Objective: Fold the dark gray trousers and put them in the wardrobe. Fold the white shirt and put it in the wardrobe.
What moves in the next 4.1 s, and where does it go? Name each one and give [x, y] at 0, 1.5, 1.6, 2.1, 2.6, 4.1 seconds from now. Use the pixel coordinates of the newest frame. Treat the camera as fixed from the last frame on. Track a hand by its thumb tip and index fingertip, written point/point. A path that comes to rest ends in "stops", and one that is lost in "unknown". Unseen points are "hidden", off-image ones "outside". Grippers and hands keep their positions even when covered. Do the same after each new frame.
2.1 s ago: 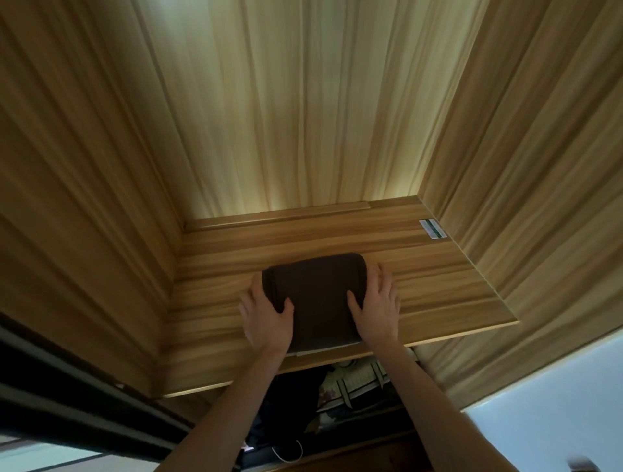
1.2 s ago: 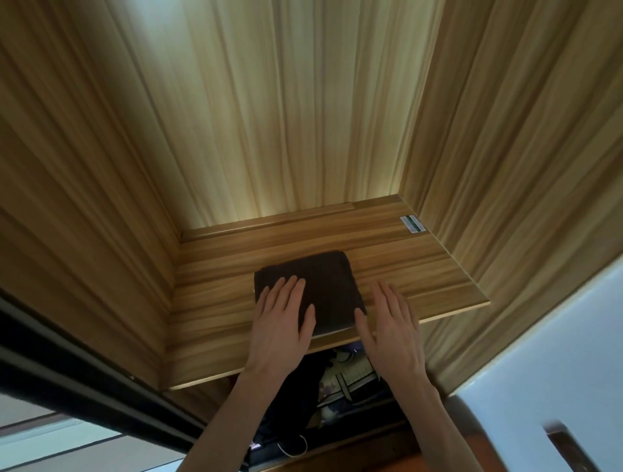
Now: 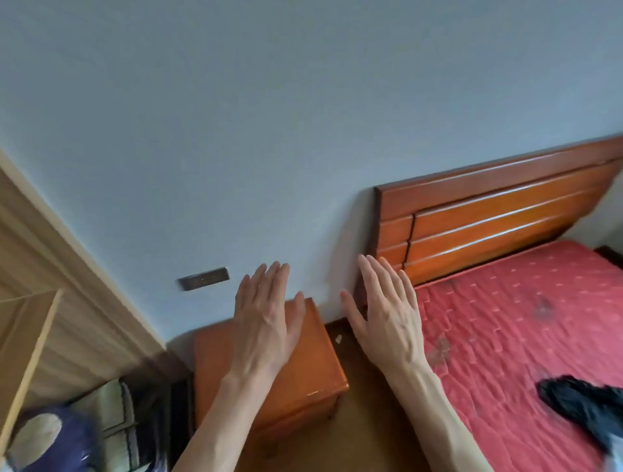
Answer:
white button-up shirt: [616, 455] [616, 455] [616, 455] [616, 455] [616, 455] outside
left hand: [298, 292]/[285, 267] outside outside outside outside outside
right hand: [346, 289]/[364, 259] outside outside outside outside outside

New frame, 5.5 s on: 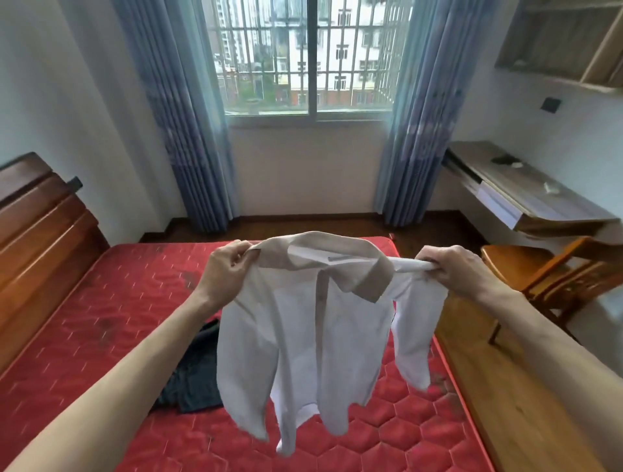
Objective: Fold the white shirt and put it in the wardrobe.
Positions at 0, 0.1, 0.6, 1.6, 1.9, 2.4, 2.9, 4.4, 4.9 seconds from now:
white button-up shirt: [321, 331] [321, 323] [328, 273] [321, 396] [329, 437] [325, 400] [324, 393] [322, 388] [320, 382]
left hand: [259, 246]/[264, 259] [257, 242]/[258, 259] [253, 195]/[224, 213] [244, 365]/[233, 356] [238, 385]/[239, 396] [279, 335]/[274, 346] [286, 325]/[288, 328] [303, 301]/[301, 304] [299, 347]/[298, 334]
right hand: [427, 270]/[419, 269] [424, 258]/[418, 259] [433, 175]/[447, 184] [421, 372]/[428, 386] [443, 370]/[440, 387] [383, 329]/[380, 331] [365, 328]/[369, 331] [336, 302]/[338, 308] [327, 344]/[328, 334]

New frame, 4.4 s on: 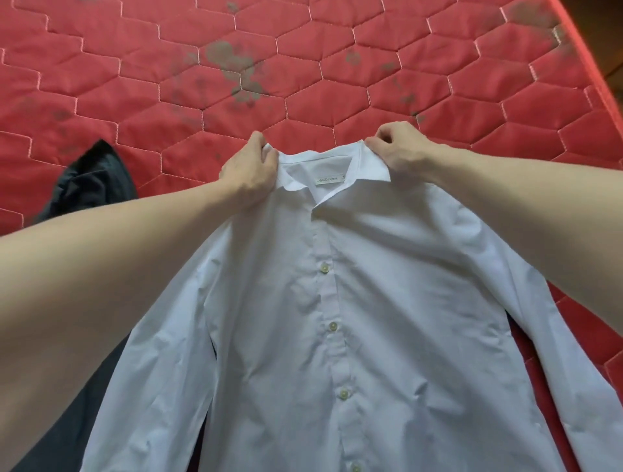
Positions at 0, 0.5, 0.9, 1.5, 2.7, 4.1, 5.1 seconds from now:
white button-up shirt: [341, 341] [338, 352] [343, 391] [353, 415] [364, 464] [276, 465] outside
left hand: [269, 148]/[263, 159] [273, 293]/[265, 252] [323, 361]/[313, 314] outside outside outside outside
right hand: [369, 140]/[375, 156] [359, 279]/[357, 242] [361, 301]/[364, 254] outside outside [171, 376]/[197, 317] [71, 412]/[68, 351]

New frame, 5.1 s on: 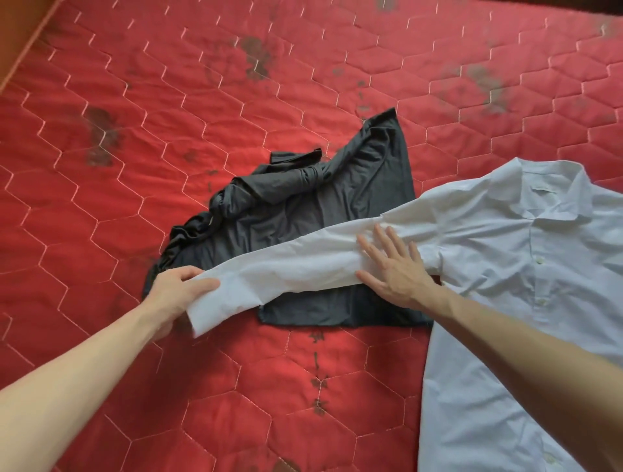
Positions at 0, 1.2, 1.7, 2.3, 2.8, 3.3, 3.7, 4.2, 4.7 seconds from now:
white button-up shirt: [540, 326] [568, 339] [548, 323] [546, 320] [541, 325] [577, 338] [607, 332] outside outside
left hand: [220, 286]/[217, 284] [459, 251]/[460, 239] [424, 234]/[420, 221] [460, 192]/[451, 186] [525, 294]/[516, 260] outside/[600, 315] outside outside outside
right hand: [358, 271]/[359, 235] outside outside outside outside outside outside outside outside

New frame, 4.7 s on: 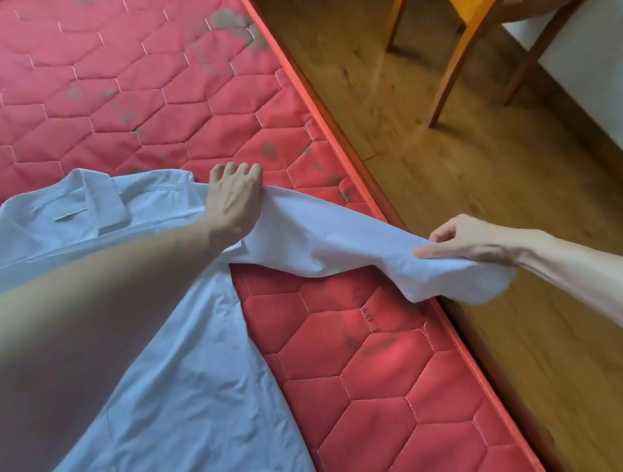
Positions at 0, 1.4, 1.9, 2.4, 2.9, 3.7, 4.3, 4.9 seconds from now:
white button-up shirt: [156, 336] [74, 383] [68, 387] [91, 360] [83, 365] [97, 362] [105, 355] [105, 361]
left hand: [255, 187]/[253, 186] [236, 226]/[256, 214] outside outside outside [12, 333]/[9, 305] [41, 311]/[30, 278] [37, 358]/[12, 328]
right hand: [412, 250]/[441, 262] [247, 184]/[248, 180] [252, 225]/[272, 211] [199, 229]/[196, 193] [194, 212]/[200, 196] [239, 267]/[226, 262] [167, 239]/[167, 206] [169, 296]/[168, 263]

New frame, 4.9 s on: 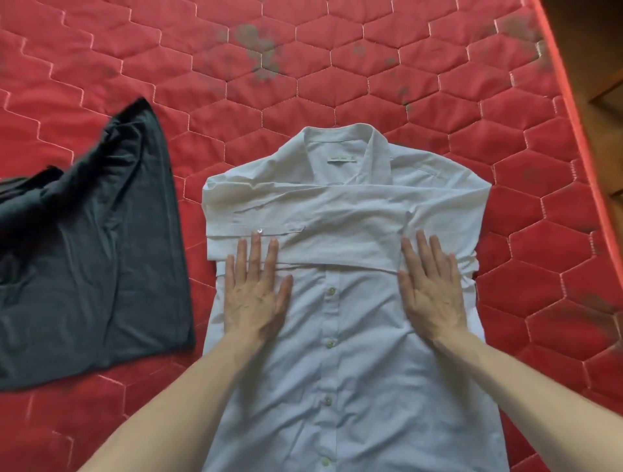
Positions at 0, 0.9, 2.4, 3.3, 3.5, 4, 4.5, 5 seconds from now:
white button-up shirt: [336, 302] [339, 349] [342, 284] [337, 271] [335, 267] [336, 266] [337, 273] [340, 282]
left hand: [286, 275]/[271, 240] outside [216, 311]/[220, 314] [195, 283]/[190, 291] [257, 335]/[261, 308] [258, 365]/[259, 323] [221, 357]/[201, 366] [196, 368]/[198, 377]
right hand: [406, 270]/[409, 240] outside [478, 310]/[475, 299] [482, 286]/[482, 281] [453, 303]/[442, 280] [429, 353]/[432, 311] [481, 366]/[476, 381] [478, 378]/[486, 391]

